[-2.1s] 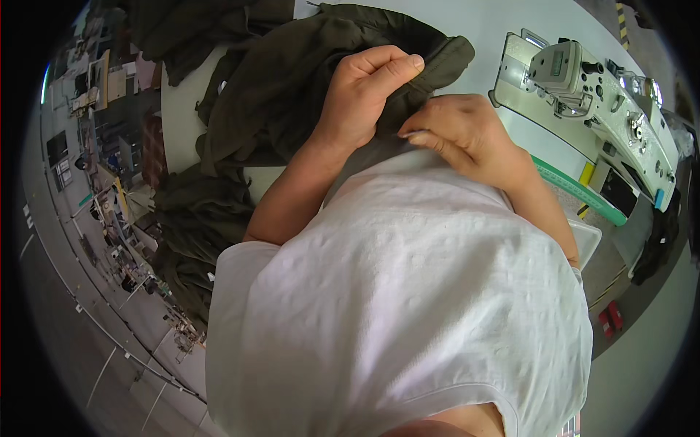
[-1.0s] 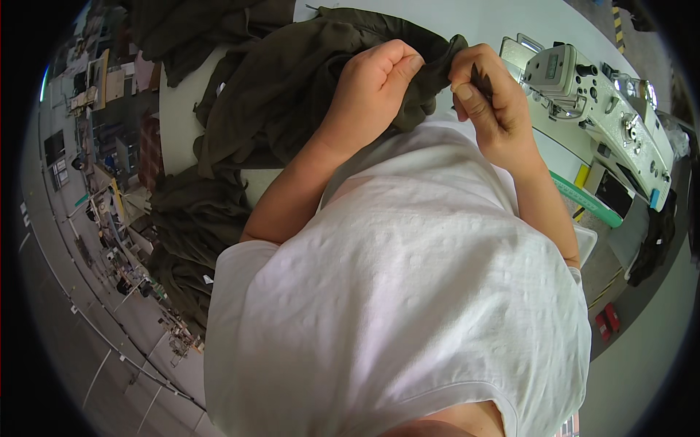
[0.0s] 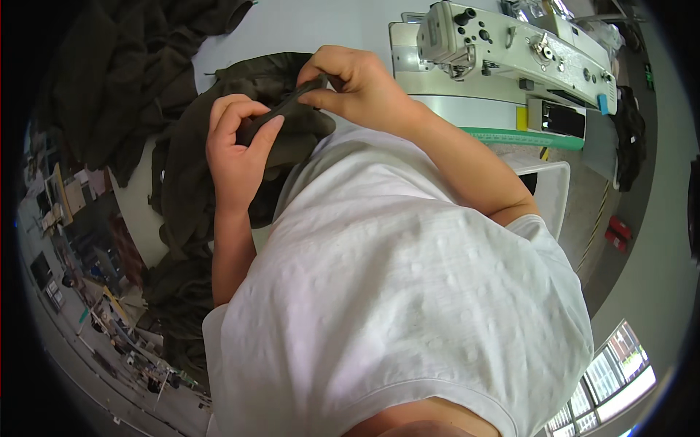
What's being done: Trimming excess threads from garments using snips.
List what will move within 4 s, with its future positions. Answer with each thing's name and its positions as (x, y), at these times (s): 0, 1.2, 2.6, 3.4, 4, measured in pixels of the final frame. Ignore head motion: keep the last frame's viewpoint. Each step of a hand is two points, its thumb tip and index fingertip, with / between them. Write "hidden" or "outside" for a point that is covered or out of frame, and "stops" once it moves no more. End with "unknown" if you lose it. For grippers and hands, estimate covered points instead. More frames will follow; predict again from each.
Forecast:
dark olive garment: (235, 137) (311, 133) (353, 153) (330, 144) (247, 143)
black thread snips: (335, 81) (341, 92) (390, 109) (346, 109) (381, 137)
left hand: (271, 119)/(262, 108) (294, 109)/(301, 107) (354, 121)/(367, 126) (313, 116)/(320, 122) (338, 143)/(341, 149)
right hand: (309, 100)/(306, 83) (337, 110)/(348, 96) (381, 130)/(384, 121) (337, 131)/(336, 116) (355, 147)/(356, 133)

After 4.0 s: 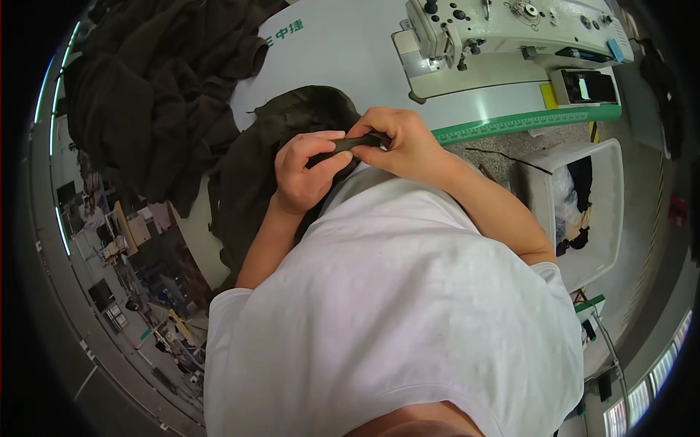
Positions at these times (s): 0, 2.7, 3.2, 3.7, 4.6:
dark olive garment: (262, 164) hidden (247, 175) stops
black thread snips: (382, 140) (349, 157) (348, 158) (348, 160) (352, 134)
right hand: (359, 153)/(356, 141) (333, 162)/(332, 171) (332, 162)/(332, 171) (333, 164)/(332, 173) (331, 134)/(327, 128)

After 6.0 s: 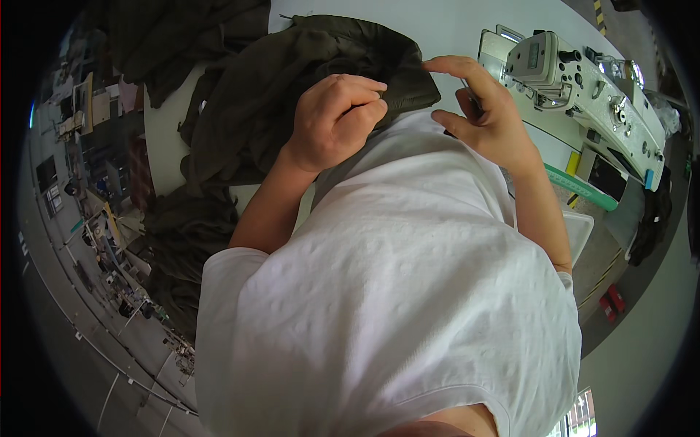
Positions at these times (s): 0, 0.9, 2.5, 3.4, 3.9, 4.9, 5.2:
black thread snips: (474, 104) (457, 88) (437, 108) (463, 110) (450, 98) (470, 66) (419, 71)
left hand: (379, 101)/(376, 107) (409, 81)/(409, 96) (401, 64)/(411, 80) (396, 63)/(405, 80) (402, 67)/(406, 83) (364, 51)/(379, 59) (369, 51)/(388, 51)
right hand: (445, 99)/(441, 78) (430, 81)/(429, 90) (424, 99)/(406, 111) (452, 103)/(431, 103) (449, 91)/(436, 72) (447, 65)/(454, 50) (396, 84)/(402, 57)

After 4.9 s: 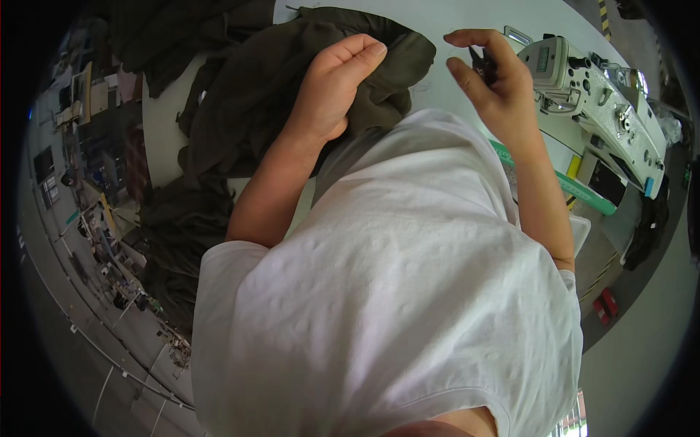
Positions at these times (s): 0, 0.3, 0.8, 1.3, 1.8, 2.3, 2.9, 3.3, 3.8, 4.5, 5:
dark olive garment: (282, 87) (280, 89) (283, 89) (286, 90) (257, 89) (250, 103) (238, 122) (247, 125) (254, 122) (262, 109) (224, 122)
black thread snips: (483, 68) (432, 69) (444, 71) (450, 61) (461, 133) (403, 177) (399, 139) (436, 31) (400, 54) (426, 45) (406, 133)
left hand: (378, 45)/(392, 55) (384, 46)/(403, 47) (385, 67)/(388, 52) (388, 66)/(392, 60) (349, 63)/(352, 63) (350, 86)/(329, 92) (322, 87)/(305, 80) (349, 98)/(365, 93) (361, 107)/(365, 99) (362, 90)/(370, 84) (314, 38)/(331, 19)
right hand: (460, 65)/(468, 50) (408, 81)/(417, 54) (415, 73)/(412, 42) (415, 60)/(419, 29) (432, 98)/(445, 96) (403, 150)/(401, 146) (376, 132)/(376, 113) (397, 33)/(400, 17) (369, 63)/(373, 53) (389, 44)/(390, 41) (364, 118)/(364, 108)

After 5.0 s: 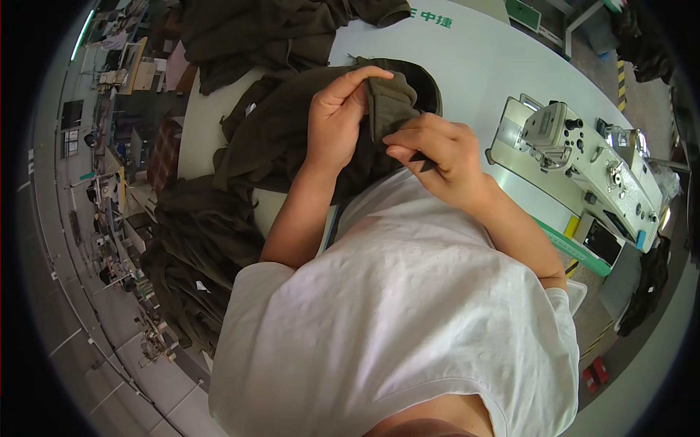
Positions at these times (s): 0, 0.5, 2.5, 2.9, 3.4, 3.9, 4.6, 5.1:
dark olive garment: (295, 122) (302, 119) hidden (313, 118) (314, 120) (317, 119) stops
black thread snips: (424, 162) (436, 125) (429, 147) (426, 139) (424, 133) (433, 122) (440, 119) (479, 104)
left hand: (373, 81)/(387, 70) (392, 105)/(389, 73) unknown
right hand: (396, 146)/(398, 138) (402, 125)/(413, 98) (416, 146)/(399, 146) (415, 144)/(401, 145) (414, 138)/(408, 144) (424, 125)/(414, 136) (433, 119)/(429, 99) (456, 104)/(474, 95)

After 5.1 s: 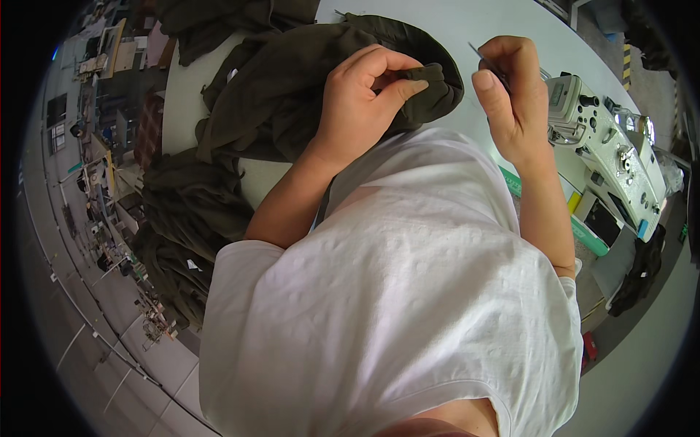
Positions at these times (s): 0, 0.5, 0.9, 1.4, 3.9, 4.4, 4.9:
black thread snips: (492, 69) (452, 85) (444, 85) (443, 83) (425, 104) stops
right hand: (465, 66)/(486, 57) (438, 89)/(458, 81) (436, 90)/(457, 82) (433, 89)/(456, 82) (411, 109)/(400, 112) (413, 108)/(402, 111) (414, 103)/(403, 111)

